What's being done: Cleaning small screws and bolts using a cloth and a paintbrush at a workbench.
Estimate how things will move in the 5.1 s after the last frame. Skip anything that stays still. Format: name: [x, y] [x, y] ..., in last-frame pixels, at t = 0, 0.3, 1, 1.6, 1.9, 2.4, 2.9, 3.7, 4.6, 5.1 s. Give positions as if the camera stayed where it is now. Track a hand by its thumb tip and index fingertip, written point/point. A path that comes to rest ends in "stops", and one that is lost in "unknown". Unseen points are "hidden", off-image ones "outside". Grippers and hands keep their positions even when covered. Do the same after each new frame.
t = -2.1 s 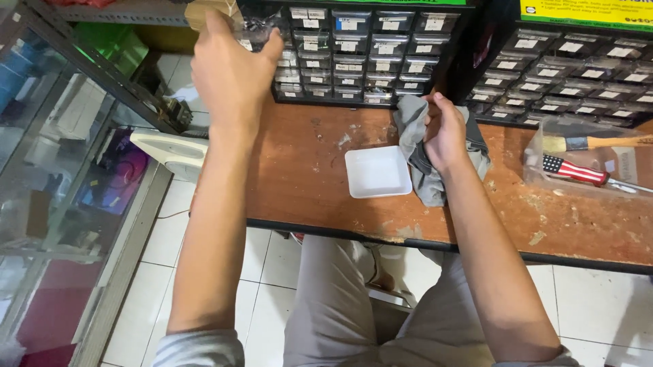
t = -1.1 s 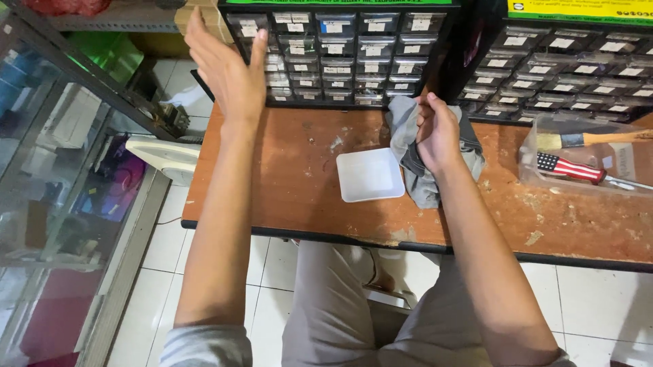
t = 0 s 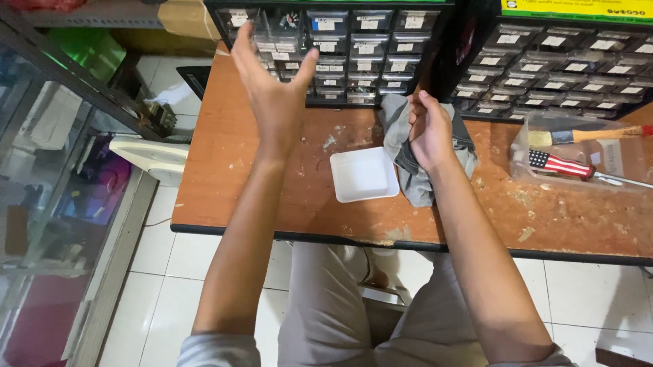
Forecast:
clear plastic bolt drawer: [279, 31] [277, 44] [281, 51] [277, 48] [255, 49] [318, 121] [346, 161] [328, 125] [340, 127] [340, 127]
bunch of small silver bolts: [289, 20] [287, 30] [286, 37] [283, 35] [306, 64] [342, 108] [361, 150] [383, 185] stops
left hand: [310, 51]/[249, 22] [294, 62]/[257, 42] [307, 80]/[261, 60] [295, 61]/[249, 46] [277, 44]/[233, 33] [333, 154]/[298, 106] [330, 189]/[354, 185] [325, 153]/[299, 127] [317, 140]/[295, 124] unknown
right hand: [422, 92]/[412, 97] [419, 94]/[413, 97] [419, 92]/[412, 97] [420, 92]/[410, 99] [420, 92]/[407, 98] [422, 93]/[408, 99] [425, 93]/[411, 100] [425, 93]/[411, 99] outside/[585, 249] [637, 329]/[604, 219]

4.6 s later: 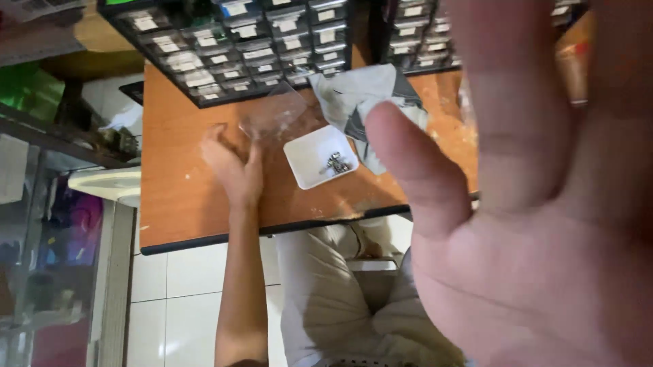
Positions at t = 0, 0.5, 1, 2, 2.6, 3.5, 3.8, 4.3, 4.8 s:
right hand: [548, 344]/[478, 176] [537, 236]/[503, 144] [523, 207]/[501, 145] [646, 243]/[599, 215] [501, 100]/[477, 114] [567, 108]/[565, 88] [502, 91]/[503, 81] [504, 81]/[509, 53] [515, 75]/[520, 60]

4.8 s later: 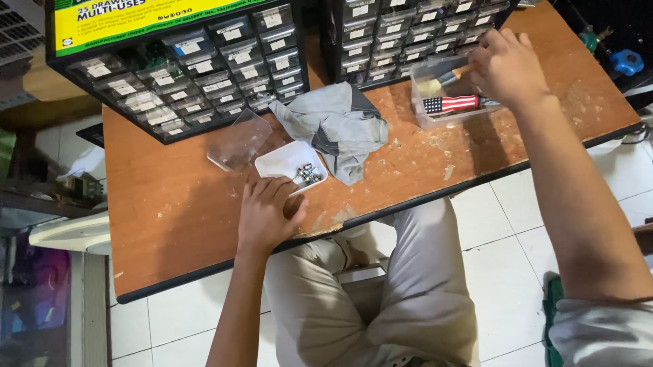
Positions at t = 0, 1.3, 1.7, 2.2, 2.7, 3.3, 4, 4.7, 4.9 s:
white square plastic tray: [291, 168] [291, 168] [291, 168] [291, 168] [276, 182] [289, 173] stops
wooden paintbrush with red tip: [465, 70] [380, 93] [353, 124] [322, 117] [321, 110] [333, 103] [329, 102] [289, 122] [331, 97]
grey cloth: [335, 126] [356, 122] [364, 114] [375, 115] stops
bunch of small silver bolts: [307, 174] [307, 174] [307, 174] [307, 174] [291, 189] stops
left hand: [303, 199]/[296, 189] [301, 196]/[290, 189] [295, 191]/[289, 192] [292, 183]/[291, 166] [292, 192]/[291, 184] [292, 185]/[288, 177] [266, 109]/[270, 118] [237, 106]/[245, 104] [229, 124]/[241, 100]
right hand: [472, 74]/[474, 60] [392, 129]/[394, 102] [351, 157]/[365, 141] [335, 138]/[327, 117] [324, 106]/[326, 99] [328, 100]/[327, 95] [326, 99]/[326, 94] [279, 121]/[290, 132] [319, 103]/[321, 106]

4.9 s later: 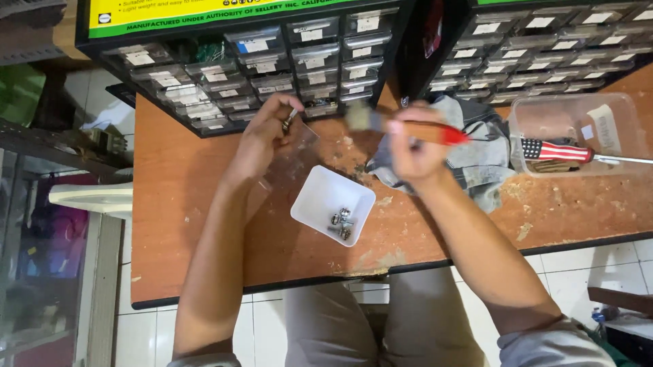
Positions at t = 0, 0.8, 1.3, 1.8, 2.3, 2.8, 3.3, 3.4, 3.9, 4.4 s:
wooden paintbrush with red tip: [406, 126] [373, 164] [404, 134] [400, 135] [401, 137] [425, 149] [414, 148] [422, 143] [415, 130] [414, 146]
single silver bolt: [289, 119] [303, 108] [316, 118] [323, 110] [325, 113] [334, 123] [323, 113] [323, 109] stops
left hand: [279, 136]/[298, 110] [314, 116]/[318, 106] [331, 131]/[326, 113] [330, 122]/[327, 116] [321, 121]/[325, 109] [334, 126]/[333, 120] [324, 120]/[318, 114] [324, 118]/[318, 111] [315, 115]/[321, 108] [319, 118]/[322, 116]
right hand: [388, 129]/[389, 131] [360, 166]/[359, 159] [395, 131]/[394, 124] [397, 136]/[396, 123] [401, 134]/[392, 125] [420, 147]/[411, 135] [403, 138]/[399, 139] [418, 136]/[409, 127] [418, 131]/[413, 109] [410, 133]/[395, 135]

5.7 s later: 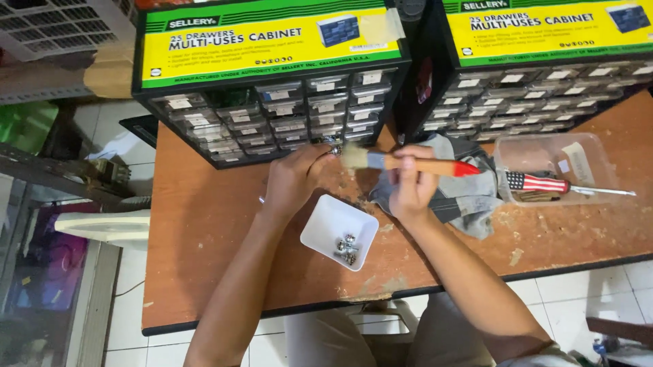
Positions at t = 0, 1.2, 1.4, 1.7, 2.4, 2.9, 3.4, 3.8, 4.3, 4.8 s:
wooden paintbrush with red tip: [410, 163] [392, 167] [405, 156] [401, 157] [400, 171] [391, 175] [396, 166] [390, 183] [388, 163] [398, 171]
single silver bolt: [335, 149] [323, 141] [326, 142] [326, 141] [327, 142] [330, 144] [333, 144] [332, 144] [333, 143] [328, 146]
left hand: [337, 157]/[332, 152] [321, 152]/[322, 144] [322, 154]/[323, 149] [320, 152]/[324, 148] [320, 146]/[324, 138] [324, 148]/[326, 141] [324, 153]/[326, 147] [321, 151]/[323, 148] [319, 147]/[324, 145] [325, 150]/[327, 143]
right hand: [410, 158]/[396, 155] [388, 163]/[379, 159] [402, 158]/[391, 145] [391, 157]/[382, 146] [397, 165]/[381, 158] [387, 169]/[375, 164] [391, 170]/[382, 154] [382, 175]/[370, 168] [382, 168]/[371, 153] [396, 172]/[382, 157]

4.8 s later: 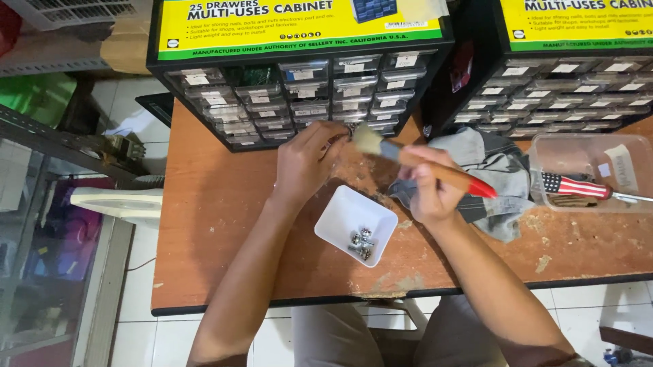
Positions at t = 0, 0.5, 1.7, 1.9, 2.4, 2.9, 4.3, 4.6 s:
wooden paintbrush with red tip: [423, 164] [436, 154] [432, 160] [425, 159] [419, 164] [424, 163] [411, 164] [430, 171]
single silver bolt: [349, 133] [352, 133] [351, 137] [350, 136] [347, 146] [344, 150] [345, 139] [347, 148]
left hand: [345, 137]/[348, 130] [347, 140]/[350, 133] [343, 135]/[344, 130] [343, 135]/[345, 131] [344, 135]/[342, 135] [346, 134]/[337, 145] [340, 130]/[346, 129] [345, 133]/[348, 136]
right hand: [422, 165]/[407, 147] [436, 155]/[418, 137] [427, 160]/[410, 146] [421, 154]/[405, 150] [415, 156]/[400, 154] [416, 160]/[399, 154] [404, 161]/[396, 161] [431, 171]/[413, 153]

